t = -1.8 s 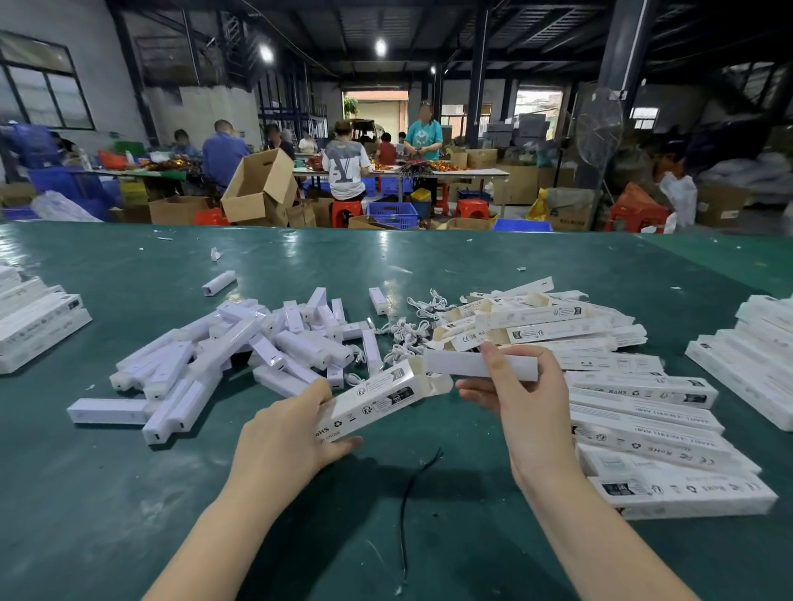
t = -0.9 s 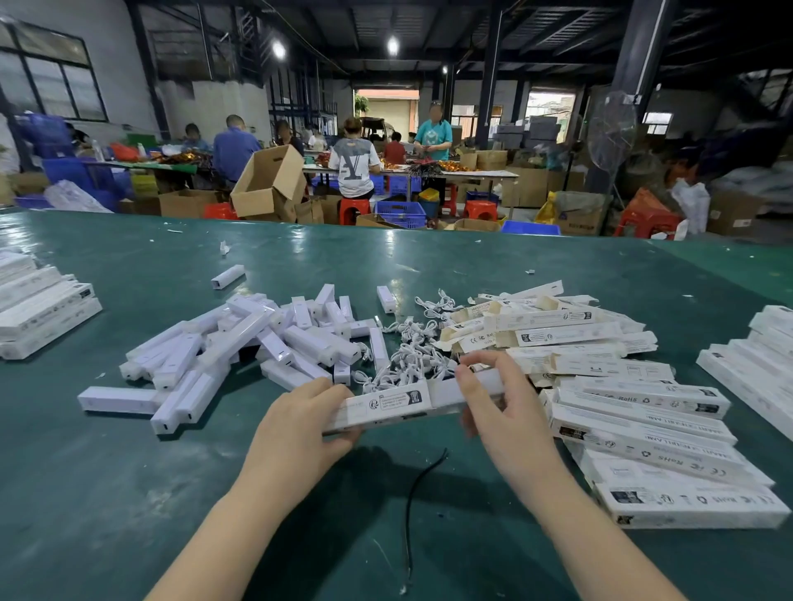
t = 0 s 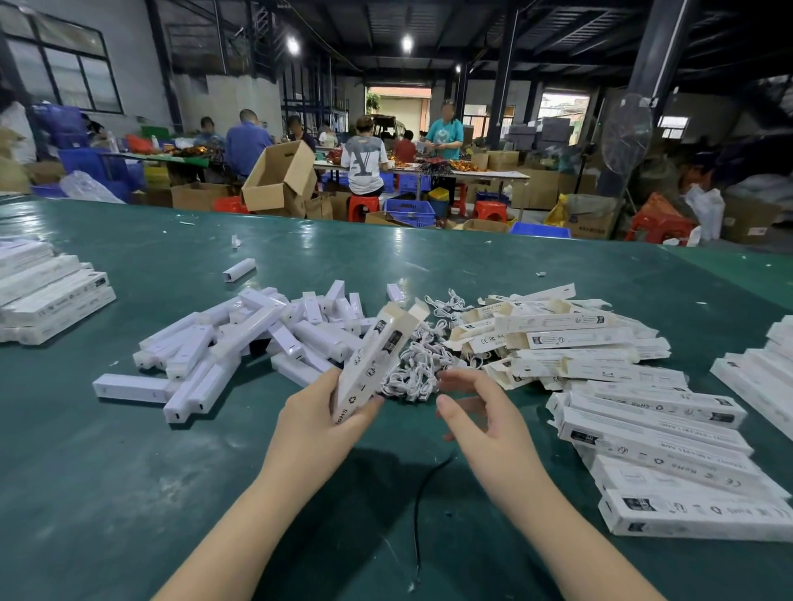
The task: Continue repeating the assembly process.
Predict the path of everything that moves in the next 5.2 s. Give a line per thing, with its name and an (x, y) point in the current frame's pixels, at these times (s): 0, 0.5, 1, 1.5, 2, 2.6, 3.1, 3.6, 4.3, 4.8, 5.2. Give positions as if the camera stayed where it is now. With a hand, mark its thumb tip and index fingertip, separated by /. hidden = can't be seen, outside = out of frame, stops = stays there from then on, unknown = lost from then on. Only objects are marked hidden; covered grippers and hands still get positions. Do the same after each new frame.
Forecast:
white printed product box: (369, 366) (340, 366) (347, 375) (352, 387) (365, 391) (357, 380) (393, 386) (402, 399) (398, 415) stops
coiled white cable: hidden hidden (432, 432) (431, 410) (423, 402) (415, 420) (406, 419) (454, 398) (457, 390) (457, 393) hidden
coiled white cable: hidden hidden (413, 402) (403, 419) (398, 418) (400, 425) stops
left hand: (378, 397)/(366, 393) (367, 368)/(363, 389) (368, 389)/(360, 400) (391, 409)/(389, 401) (398, 425)/(383, 426) (407, 417)/(402, 413) (411, 436)/(410, 425) (384, 430)/(379, 428) (357, 431)/(353, 425) (360, 438)/(358, 430) (359, 435)/(356, 434)
right hand: (435, 397)/(435, 373) (430, 408)/(429, 369) (430, 422)/(425, 428) (428, 407)/(434, 390) (432, 408)/(430, 399) (420, 417)/(410, 415) (405, 422)/(401, 420) (443, 395)/(453, 377) (452, 395)/(454, 372) (447, 400)/(457, 386) (448, 379)/(443, 383)

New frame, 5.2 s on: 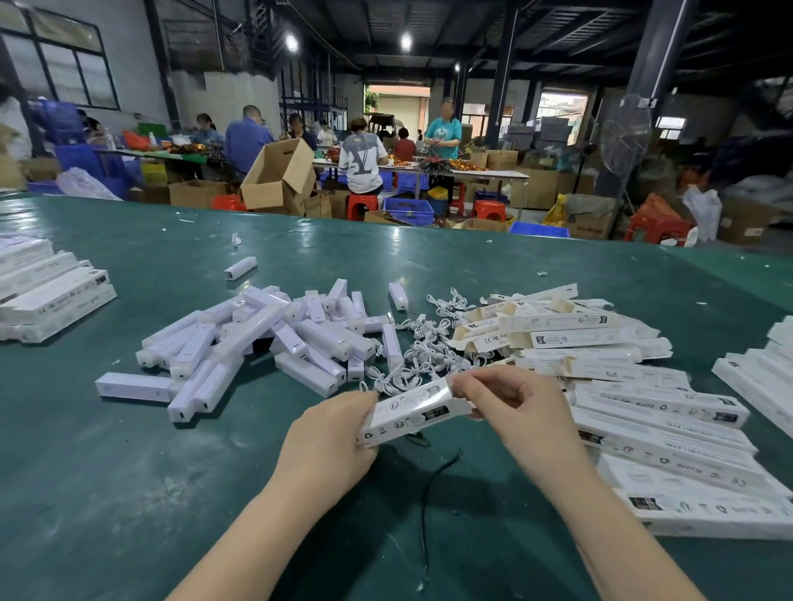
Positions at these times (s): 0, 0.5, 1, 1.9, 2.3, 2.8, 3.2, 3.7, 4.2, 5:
white printed product box: (409, 413) (404, 395) (396, 400) (406, 408) (404, 406) (451, 387) (509, 388) (607, 437) (663, 465) (663, 465)
left hand: (364, 433)/(361, 432) (366, 430)/(366, 427) (371, 433)/(369, 429) (360, 433)/(362, 422) (360, 434)/(368, 418) (395, 426)/(400, 406) (394, 422)/(407, 425) (407, 427)/(409, 437) (391, 419)/(397, 428) (320, 386)/(312, 411)
right hand: (455, 378)/(450, 381) (447, 374)/(458, 343) (422, 400)/(422, 350) (455, 380)/(438, 365) (436, 383)/(429, 349) (495, 365)/(497, 348) (437, 383)/(435, 382) (487, 388)/(506, 390) (531, 395)/(500, 389) (451, 386)/(447, 391)

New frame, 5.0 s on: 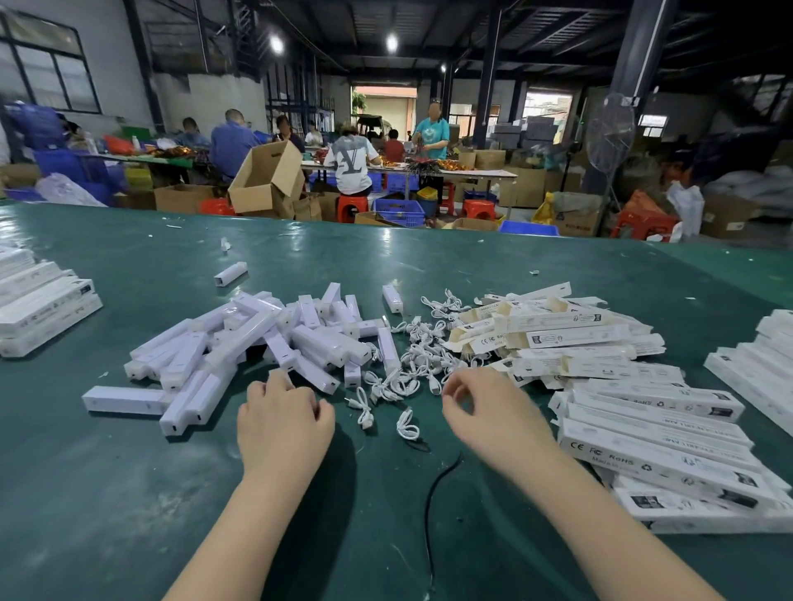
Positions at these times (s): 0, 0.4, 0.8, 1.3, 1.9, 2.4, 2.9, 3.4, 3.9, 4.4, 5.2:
white printed product box: hidden hidden (507, 313) (357, 383) (357, 401) (348, 400) (348, 399) (344, 396) (355, 400) (376, 409) (321, 351)
white LED light bar: (309, 372) (310, 370) (280, 373) (288, 399) stops
left hand: (316, 395)/(309, 420) (334, 390)/(325, 410) (344, 388)/(335, 406) (361, 349)/(407, 375) (364, 363)/(383, 382) (365, 366)/(370, 389) (370, 374)/(381, 399) (361, 370)/(379, 391) (371, 373)/(390, 395) (400, 387)/(412, 409) (336, 378)/(329, 394)
right hand: (450, 391)/(445, 396) (521, 370)/(515, 340) (522, 318)/(498, 307) (406, 427)/(390, 423) (387, 437)/(394, 427) (384, 474)/(394, 477) (384, 463)/(390, 477) (381, 478)/(374, 462) (392, 454)/(403, 449) (376, 490)/(416, 427) (413, 437)/(419, 411)

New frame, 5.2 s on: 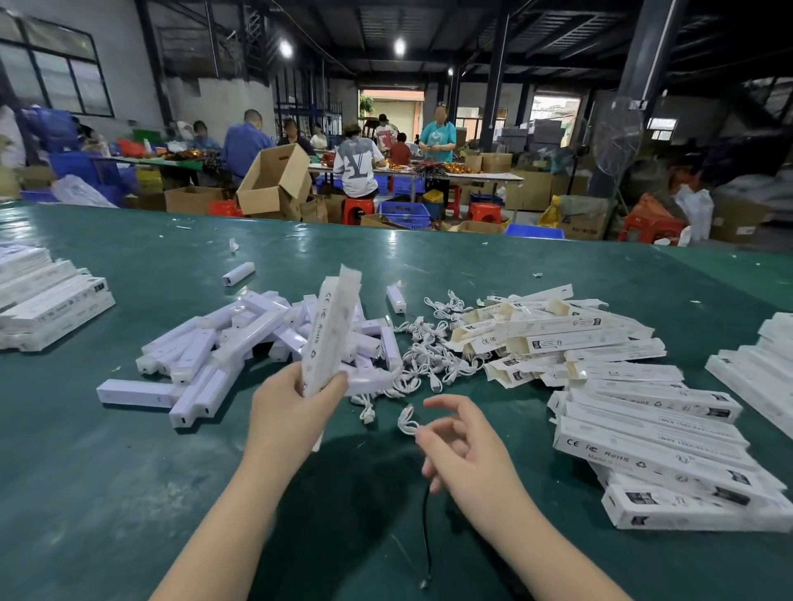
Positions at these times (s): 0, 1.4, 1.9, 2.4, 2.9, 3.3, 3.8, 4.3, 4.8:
coiled white cable: (409, 423) (409, 423) (409, 423) (409, 423) (403, 428) (411, 434) (437, 423) (466, 388) hidden
white printed product box: (325, 347) (369, 393) (402, 425) (376, 381) (354, 391) (365, 401) (374, 402) (394, 412) (401, 425)
white LED light bar: (364, 382) (485, 381) (470, 410) hidden hidden hidden hidden hidden hidden
left hand: (340, 373)/(333, 388) (349, 424)/(340, 411) (384, 431)/(364, 437) (365, 406)/(354, 419) (384, 410)/(373, 414) (416, 430)/(395, 430) (428, 419)/(412, 423) (373, 424)/(356, 429) (377, 432)/(361, 430)
right hand: (413, 431)/(419, 406) (487, 407)/(486, 394) (466, 429)/(461, 377) (448, 404)/(454, 355) (416, 443)/(400, 440) (398, 452)/(390, 389) (421, 442)/(428, 409) (462, 397)/(471, 374) (449, 409)/(447, 419)

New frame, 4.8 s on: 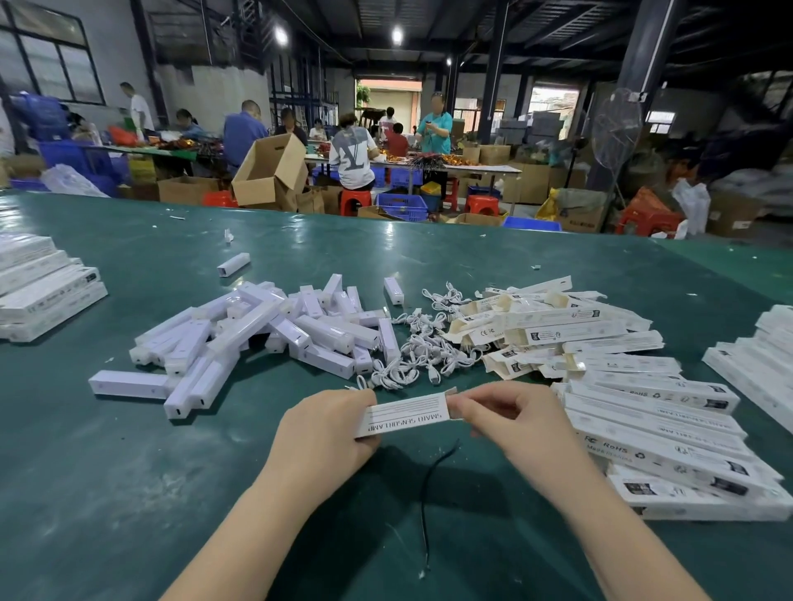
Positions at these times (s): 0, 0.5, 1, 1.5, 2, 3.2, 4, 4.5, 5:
white printed product box: (399, 415) (400, 403) (388, 392) (405, 411) (401, 402) (557, 426) (499, 425) (631, 473) (639, 462)
left hand: (375, 423)/(359, 421) (381, 417)/(367, 419) (369, 413)/(362, 408) (379, 424)/(365, 421) (383, 422)/(370, 419) (424, 440)/(435, 417) (475, 474)/(487, 416) (471, 466)/(484, 457) (488, 474)/(508, 438)
right hand: (448, 400)/(446, 409) (451, 391)/(447, 382) (414, 423)/(414, 355) (448, 390)/(441, 376) (434, 398)/(427, 355) (462, 392)/(469, 393) (476, 425)/(453, 412) (561, 486)/(559, 435) (680, 499)/(665, 487)

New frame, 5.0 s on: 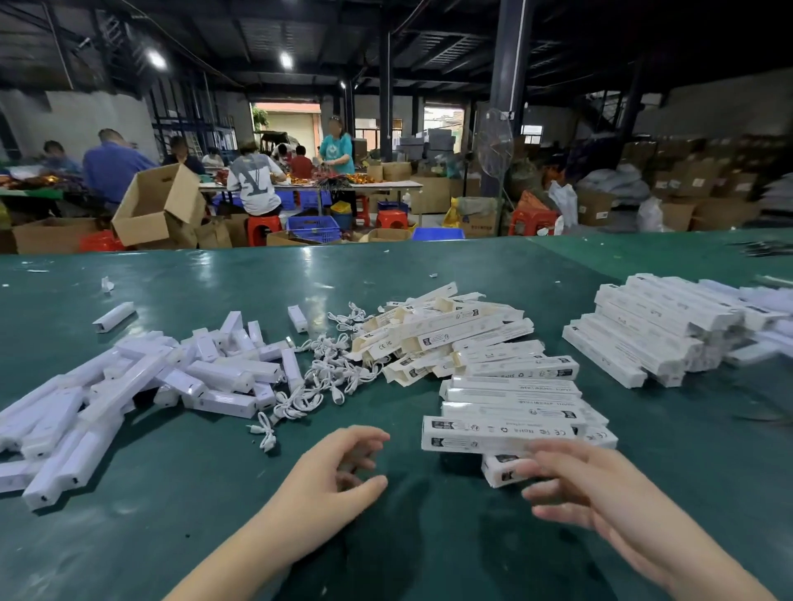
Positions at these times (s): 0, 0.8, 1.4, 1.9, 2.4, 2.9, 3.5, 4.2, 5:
white printed product box: (498, 436) (542, 427) (544, 418) (524, 419) stops
white printed product box: hidden hidden hidden hidden (462, 334) (305, 407) (270, 424) (264, 408) (267, 412)
left hand: (381, 479)/(393, 443) (519, 428)/(473, 369) (536, 414)/(465, 366) (344, 420)/(353, 416) (320, 412)/(335, 411) (286, 376)/(325, 393) (273, 380)/(299, 383) (256, 382)/(291, 383) (258, 382)/(290, 379)
right hand: (526, 459)/(519, 452) (581, 390)/(576, 342) (535, 352)/(534, 340) (492, 329)/(458, 325) (468, 326)/(470, 336) (333, 417)/(280, 428) (295, 461)/(282, 446) (300, 462)/(310, 449) (303, 451)/(320, 437)

